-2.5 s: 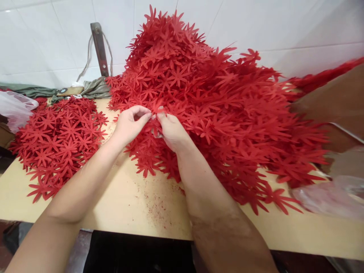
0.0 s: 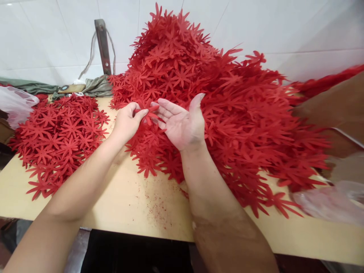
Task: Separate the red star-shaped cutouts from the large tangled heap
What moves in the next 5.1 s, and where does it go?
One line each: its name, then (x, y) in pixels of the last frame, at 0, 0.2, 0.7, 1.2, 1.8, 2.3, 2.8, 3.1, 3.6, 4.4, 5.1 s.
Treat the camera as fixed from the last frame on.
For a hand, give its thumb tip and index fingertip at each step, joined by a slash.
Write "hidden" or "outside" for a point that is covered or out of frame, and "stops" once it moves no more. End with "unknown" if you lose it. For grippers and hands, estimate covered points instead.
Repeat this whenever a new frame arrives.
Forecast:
small stack of red star cutouts: (149, 114) (149, 113) (153, 116) (170, 112) (151, 111) (151, 114) (156, 113) (155, 116) (151, 115) stops
left hand: (146, 110)/(138, 116) (148, 110)/(140, 120) (153, 123)/(155, 117) (156, 117)/(154, 119) (144, 110)/(144, 114) (143, 112)/(142, 112) (161, 119)/(158, 113) (151, 117)/(152, 110) (149, 118)/(151, 113) (149, 114)/(145, 119) (151, 121)/(149, 120)
right hand: (187, 89)/(155, 104) (183, 89)/(156, 105) (150, 115)/(151, 115) (166, 102)/(171, 119) (150, 114)/(151, 120) (152, 112)/(157, 117) (155, 108)/(157, 120) (160, 105)/(154, 118) (154, 109)/(158, 119) (153, 106)/(153, 107) (148, 114)/(151, 113)

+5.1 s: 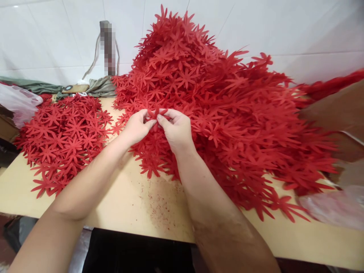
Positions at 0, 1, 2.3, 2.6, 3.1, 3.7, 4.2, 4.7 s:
left hand: (155, 121)/(154, 121) (151, 113)/(149, 115) (153, 101)/(148, 109) (160, 112)/(154, 113) (141, 104)/(137, 106) (152, 109)/(145, 113) (153, 109)/(148, 113) (156, 111)/(152, 112)
right hand: (153, 114)/(156, 114) (147, 113)/(154, 117) (159, 103)/(168, 115) (160, 104)/(164, 117) (155, 114)/(165, 116) (167, 104)/(163, 108) (151, 111)/(157, 115) (161, 108)/(163, 123)

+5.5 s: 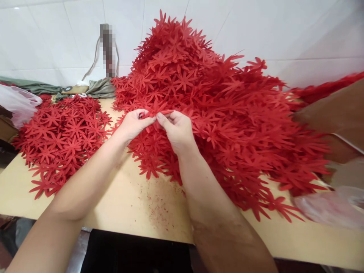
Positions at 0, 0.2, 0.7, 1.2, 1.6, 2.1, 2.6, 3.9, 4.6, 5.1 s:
small stack of red star cutouts: (156, 118) (175, 116) (154, 120) (164, 115) (165, 114) (164, 110) (158, 111) (159, 115) (157, 113) (159, 116)
left hand: (157, 118)/(151, 119) (152, 108)/(148, 114) (156, 121)/(151, 128) (155, 114)/(151, 120) (155, 115)/(153, 117) (145, 113)/(146, 104) (159, 116)/(157, 107) (155, 115)/(152, 112) (146, 114)/(147, 109) (147, 119)/(149, 107)
right hand: (156, 112)/(157, 116) (172, 109)/(174, 109) (149, 114)/(151, 118) (169, 104)/(171, 113) (175, 101)/(173, 112) (165, 107)/(174, 109) (155, 106)/(162, 119) (161, 108)/(163, 111) (166, 107)/(175, 111) (169, 101)/(176, 117)

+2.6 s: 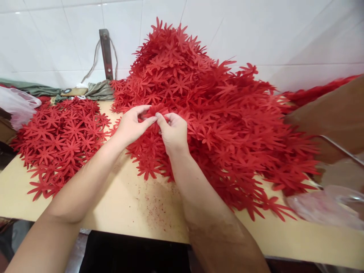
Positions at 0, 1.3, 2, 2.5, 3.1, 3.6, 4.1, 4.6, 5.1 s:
left hand: (156, 119)/(154, 109) (152, 117)/(150, 115) (144, 116)/(145, 112) (145, 122)/(146, 110) (146, 111)/(144, 111) (149, 116)/(148, 113) (153, 116)/(149, 116) (147, 115)/(143, 117) (142, 112)/(149, 104)
right hand: (153, 109)/(159, 121) (158, 110)/(161, 114) (164, 110)/(172, 113) (166, 104)/(173, 119) (159, 111)/(162, 122) (141, 118)/(152, 115) (154, 113)/(157, 118) (179, 111)/(179, 113) (170, 115)/(167, 102)

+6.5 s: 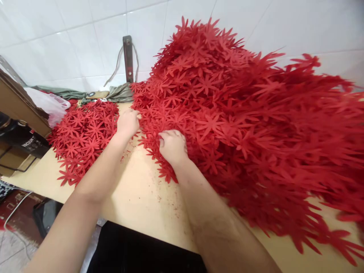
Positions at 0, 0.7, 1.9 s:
handful of red star cutouts: (135, 117) (122, 120) (107, 131)
left hand: (137, 118)/(140, 115) (127, 125)/(126, 119) (181, 125)/(181, 128)

